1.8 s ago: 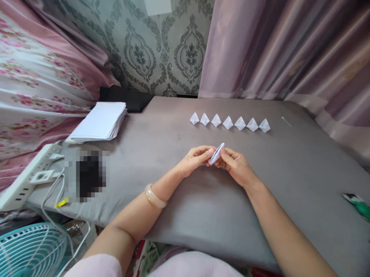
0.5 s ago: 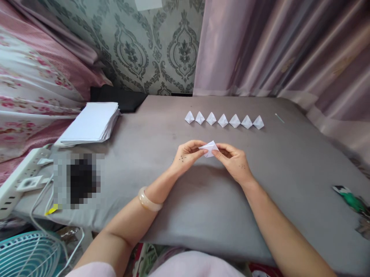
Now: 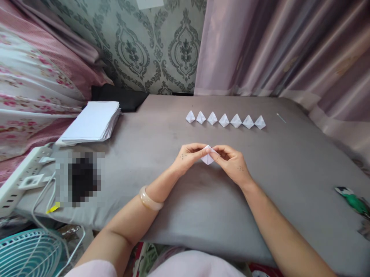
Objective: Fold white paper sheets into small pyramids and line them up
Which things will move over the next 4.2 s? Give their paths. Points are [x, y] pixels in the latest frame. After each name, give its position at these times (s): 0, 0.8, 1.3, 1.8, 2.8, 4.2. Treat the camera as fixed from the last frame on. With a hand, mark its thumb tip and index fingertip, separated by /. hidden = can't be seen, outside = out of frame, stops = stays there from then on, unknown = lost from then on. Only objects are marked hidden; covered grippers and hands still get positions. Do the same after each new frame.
folded white paper piece: [208, 155] [208, 148] [213, 151] [215, 154] [206, 155] [207, 155]
left hand: [210, 149]/[211, 149] [206, 145]/[201, 146] [212, 153]/[210, 154] [214, 156]/[210, 160] [199, 160]/[205, 156] [200, 151]/[198, 153]
right hand: [210, 153]/[211, 151] [213, 149]/[210, 149] [225, 141]/[215, 150] [220, 143]/[214, 152] [211, 155]/[213, 163] [213, 153]/[214, 157]

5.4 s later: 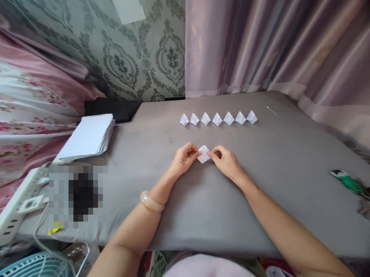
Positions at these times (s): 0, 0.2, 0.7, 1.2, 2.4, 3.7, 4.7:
folded white paper piece: [203, 155] [205, 151] [206, 159] [206, 146] [202, 157] [205, 155] [207, 162]
left hand: [202, 153]/[197, 153] [203, 151]/[198, 144] [206, 153]/[204, 153] [203, 148]/[200, 149] [197, 157]/[197, 159] [205, 156]/[201, 154] [211, 158]/[206, 161]
right hand: [208, 153]/[211, 154] [209, 149]/[208, 147] [208, 152]/[208, 157] [205, 151]/[204, 151] [207, 158]/[207, 162] [208, 154]/[207, 156] [209, 153]/[209, 156]

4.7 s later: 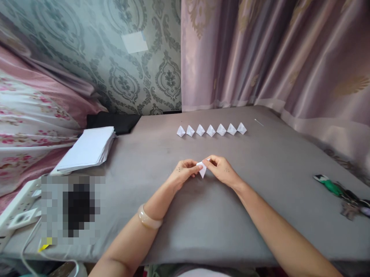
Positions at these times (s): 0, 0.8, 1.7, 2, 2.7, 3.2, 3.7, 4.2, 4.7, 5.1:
folded white paper piece: [202, 169] [199, 158] [196, 155] [194, 156] [202, 158] [201, 163] [202, 171] [199, 162] stops
left hand: [205, 166]/[201, 169] [199, 160]/[198, 162] [194, 157]/[195, 157] [194, 156]/[195, 157] [201, 161]/[201, 159] [201, 163]/[203, 165] [201, 171]/[201, 174] [200, 165]/[197, 163] [201, 163]/[197, 157] [201, 161]/[200, 161]
right hand: [203, 161]/[203, 164] [198, 163]/[201, 167] [199, 164]/[197, 155] [199, 164]/[196, 157] [202, 158]/[202, 162] [202, 160]/[201, 169] [202, 168]/[204, 176] [200, 163]/[200, 165] [200, 161]/[199, 158] [200, 160]/[201, 159]

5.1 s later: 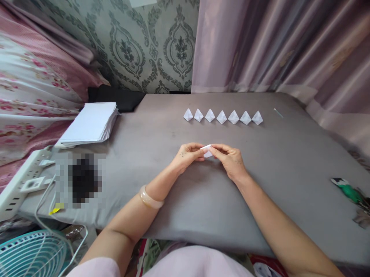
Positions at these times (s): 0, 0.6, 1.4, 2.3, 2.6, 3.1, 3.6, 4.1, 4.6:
left hand: [210, 150]/[208, 149] [203, 149]/[201, 149] [200, 151]/[200, 150] [199, 149]/[201, 151] [199, 149]/[201, 152] [195, 158]/[198, 159] [198, 148]/[198, 150] [200, 151]/[198, 151] [202, 152]/[201, 155]
right hand: [209, 149]/[209, 147] [203, 145]/[201, 148] [203, 152]/[202, 146] [204, 150]/[201, 151] [207, 151]/[200, 151] [208, 157]/[202, 155] [202, 150]/[204, 157] [203, 152]/[202, 149] [201, 152]/[201, 149]

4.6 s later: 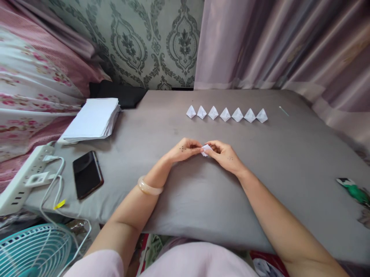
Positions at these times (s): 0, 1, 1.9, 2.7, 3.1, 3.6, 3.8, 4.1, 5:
folded white paper piece: [206, 150] [206, 147] [207, 147] [206, 147] [208, 146] [211, 142] [211, 141] [211, 143] [212, 140]
left hand: [206, 150]/[204, 153] [205, 152]/[203, 153] [204, 147]/[202, 149] [203, 147]/[202, 149] [205, 147]/[205, 147] [211, 146]/[209, 141] [211, 144]/[210, 140] [211, 143]/[209, 142] [212, 141]/[210, 140]
right hand: [205, 150]/[204, 147] [208, 153]/[205, 151] [210, 147]/[211, 151] [209, 146]/[212, 146] [210, 147]/[210, 146] [212, 142]/[214, 141] [213, 141]/[216, 141] [212, 142]/[215, 142] [213, 141]/[211, 142]

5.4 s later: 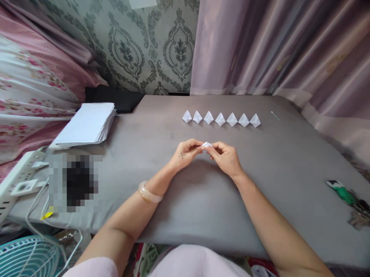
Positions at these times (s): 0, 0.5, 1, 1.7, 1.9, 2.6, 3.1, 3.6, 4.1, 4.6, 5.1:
folded white paper piece: [206, 146] [203, 150] [204, 150] [204, 152] [203, 152] [204, 150] [203, 151] [203, 151] [204, 152] [204, 149] [198, 145]
left hand: [207, 149]/[207, 148] [200, 152]/[203, 150] [200, 151]/[203, 146] [201, 149]/[203, 150] [198, 148]/[200, 149] [192, 149]/[199, 150] [198, 148]/[196, 152] [196, 150]/[199, 150] [195, 151]/[200, 151] [197, 149]/[201, 147] [199, 139]/[198, 138]
right hand: [207, 148]/[207, 150] [204, 153]/[203, 150] [205, 153]/[204, 147] [207, 151]/[204, 150] [209, 151]/[206, 150] [215, 154]/[208, 152] [211, 151]/[211, 159] [211, 155]/[207, 153] [211, 155]/[205, 153] [211, 154]/[206, 152] [199, 156]/[197, 152]

